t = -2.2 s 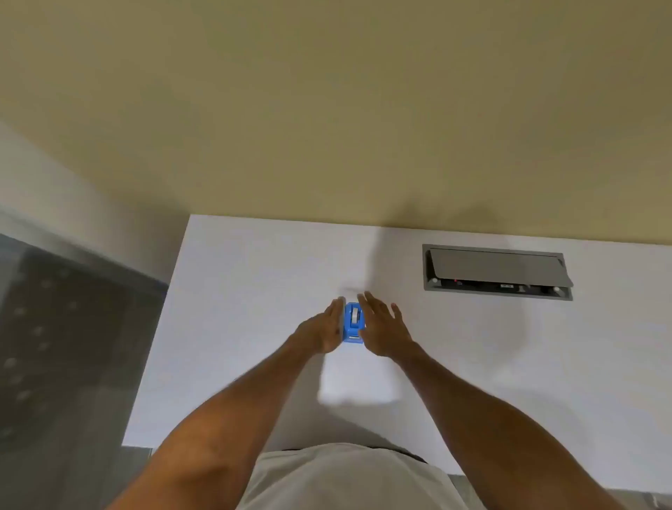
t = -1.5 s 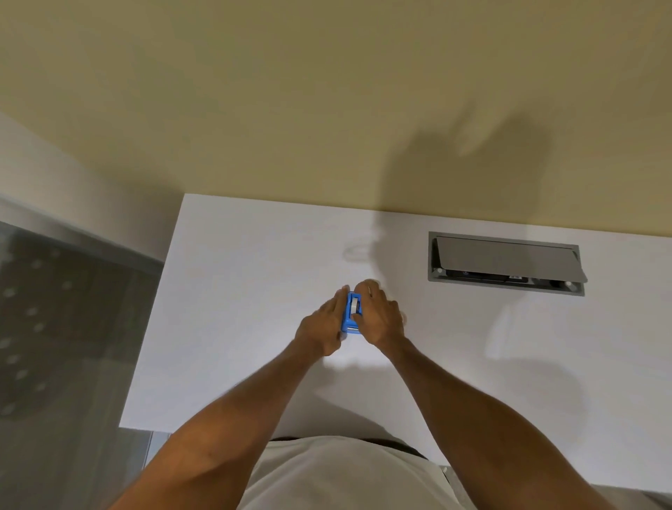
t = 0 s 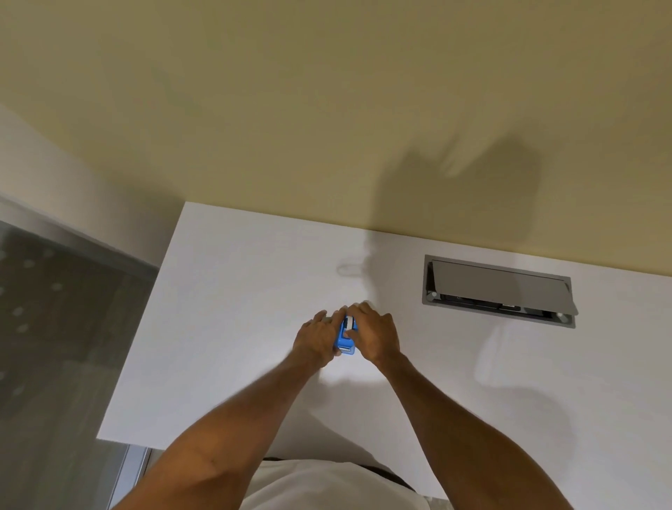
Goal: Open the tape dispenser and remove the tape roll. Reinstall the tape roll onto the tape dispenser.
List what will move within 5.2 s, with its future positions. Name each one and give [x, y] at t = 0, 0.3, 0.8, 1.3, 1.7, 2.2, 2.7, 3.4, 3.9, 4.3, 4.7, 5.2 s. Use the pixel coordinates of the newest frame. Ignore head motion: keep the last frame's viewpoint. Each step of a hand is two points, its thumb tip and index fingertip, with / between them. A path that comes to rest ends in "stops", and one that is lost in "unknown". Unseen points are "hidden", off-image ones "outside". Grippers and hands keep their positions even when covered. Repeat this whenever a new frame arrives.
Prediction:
white empty tape core ring: [350, 323] [348, 323] [350, 318] [344, 315] [344, 324] [342, 325] [340, 330] [310, 314] [301, 315] stops
black tape spindle: hidden hidden [346, 318] [343, 315] [343, 326] [341, 327] [340, 332] [347, 327] [352, 320] [351, 325] [353, 328] [357, 330]
left hand: [338, 350]/[340, 309] [339, 351]/[342, 307] [335, 342]/[340, 303] [337, 310]/[351, 321] [341, 322]/[347, 326] [335, 318]/[346, 326] [347, 333]/[357, 335] [311, 323]/[310, 307] [299, 323]/[298, 308] [294, 322]/[294, 304] [308, 325]/[320, 303] [350, 335]/[352, 327]
right hand: [346, 327]/[351, 308] [347, 330]/[351, 308] [350, 322]/[352, 308] [348, 324]/[350, 308] [346, 332]/[351, 317] [343, 334]/[347, 317] [352, 334]/[344, 324] [349, 329]/[348, 317] [355, 325]/[353, 314] [353, 330]/[354, 318] [359, 332]/[356, 324] [362, 331]/[363, 328]

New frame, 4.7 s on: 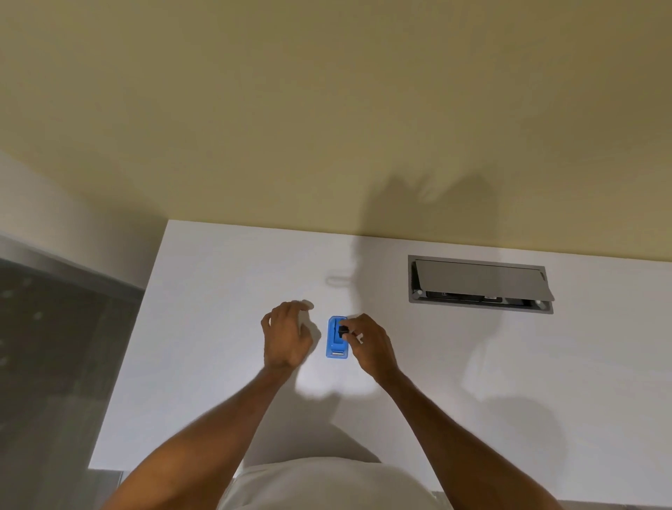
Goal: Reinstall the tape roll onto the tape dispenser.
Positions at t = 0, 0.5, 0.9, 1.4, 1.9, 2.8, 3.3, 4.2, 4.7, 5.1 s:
black tape spindle: [343, 330] [347, 331] [346, 331] [348, 324] [339, 322] [345, 336] [352, 336] [354, 339] [358, 345] [357, 344]
clear tape roll: hidden hidden [380, 341] [380, 341] [379, 341] [359, 337] [359, 337] [358, 341] stops
left hand: [299, 330]/[309, 308] [341, 336]/[343, 329] [344, 333]/[341, 330] [345, 326]/[344, 320] [333, 323]/[335, 320] [340, 338]/[346, 332] [344, 339]/[352, 333] [347, 336]/[350, 335] [349, 350]/[350, 345] [345, 347]/[349, 342]
right hand: [350, 333]/[347, 326] [353, 331]/[353, 329] [381, 346]/[379, 325] [380, 352]/[383, 320] [375, 347]/[380, 324] [357, 356]/[363, 331] [356, 350]/[365, 330] [357, 354]/[365, 333] [358, 362]/[365, 338] [359, 360]/[365, 336]

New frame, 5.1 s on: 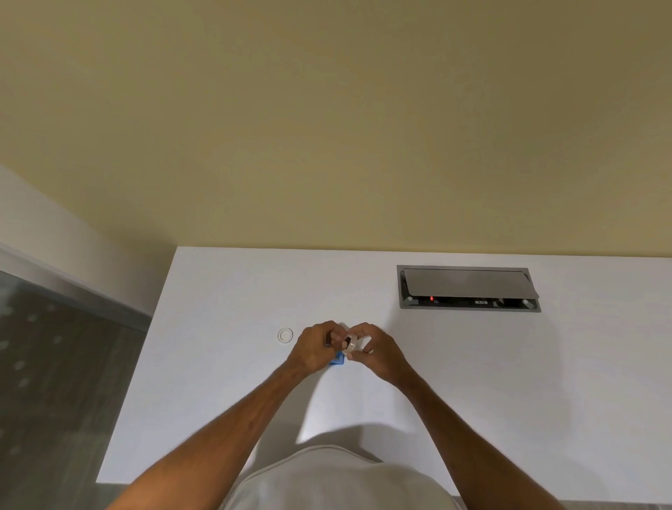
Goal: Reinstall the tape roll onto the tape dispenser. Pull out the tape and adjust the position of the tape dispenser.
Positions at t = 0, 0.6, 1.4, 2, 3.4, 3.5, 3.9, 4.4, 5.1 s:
black tape spindle: [348, 342] [334, 331] [334, 331] [334, 330] hidden hidden hidden hidden hidden
clear tape roll: [350, 343] [335, 331] stops
left hand: [336, 344]/[340, 341] [319, 344]/[321, 322] [324, 346]/[325, 324] [325, 346]/[325, 325] [331, 343]/[331, 326] [330, 339]/[330, 323] [330, 333]/[329, 321] stops
right hand: [350, 355]/[354, 334] [336, 336]/[336, 321] [334, 334]/[337, 318] [334, 335]/[336, 317] [328, 334]/[334, 316] [328, 331]/[333, 314] [327, 319]/[335, 318] [329, 321]/[339, 320] [327, 323]/[340, 324]

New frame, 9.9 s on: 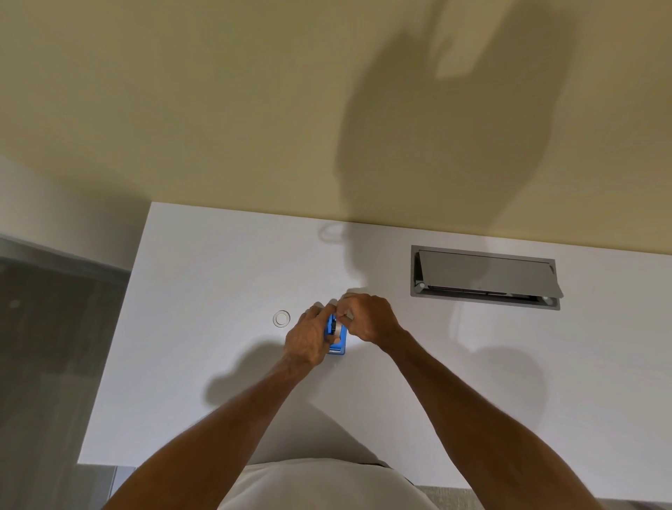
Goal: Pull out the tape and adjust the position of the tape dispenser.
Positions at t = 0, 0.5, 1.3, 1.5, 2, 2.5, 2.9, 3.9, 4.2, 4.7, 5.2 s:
left hand: [337, 333]/[332, 305] [340, 331]/[335, 306] [337, 334]/[332, 310] [338, 334]/[332, 309] [338, 333]/[332, 309] [338, 334]/[334, 311] [338, 334]/[335, 313] [327, 351]/[331, 309] [332, 352]/[330, 311] [329, 350]/[328, 307] [312, 328]/[333, 313]
right hand: [338, 311]/[344, 309] [338, 321]/[342, 312] [336, 329]/[338, 313] [336, 328]/[341, 309] [337, 330]/[341, 311] [337, 331]/[343, 312] [338, 331]/[343, 318] [335, 335]/[340, 310] [332, 330]/[339, 307] [334, 333]/[342, 312] [339, 329]/[335, 312]

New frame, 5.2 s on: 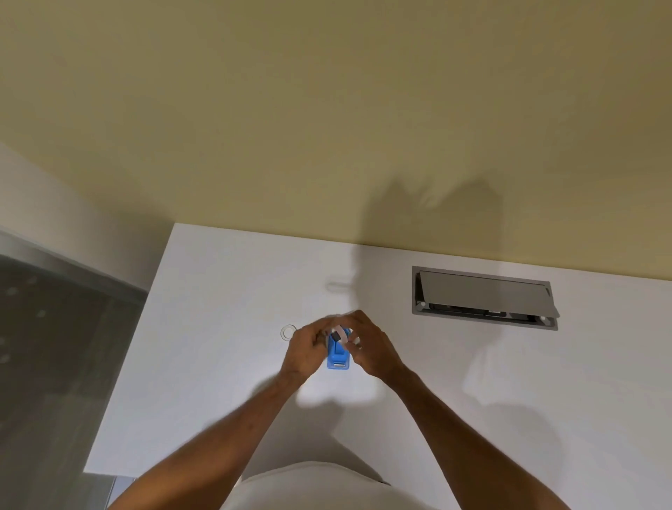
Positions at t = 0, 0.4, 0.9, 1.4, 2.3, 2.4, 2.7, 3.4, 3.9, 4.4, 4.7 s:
left hand: [319, 337]/[339, 323] [326, 326]/[334, 331] [330, 336]/[333, 334] [327, 359]/[327, 326] [334, 355]/[337, 329] [333, 354]/[337, 328] [337, 350]/[336, 328] [336, 346]/[338, 325] [336, 348]/[339, 325] [339, 345]/[338, 325] [342, 345]/[337, 324]
right hand: [344, 338]/[341, 323] [350, 338]/[348, 325] [331, 342]/[343, 321] [335, 345]/[341, 317] [338, 344]/[346, 320] [338, 343]/[346, 319] [338, 343]/[347, 318] [341, 346]/[351, 337] [337, 345]/[349, 332] [335, 338]/[342, 325] [340, 328]/[346, 332]

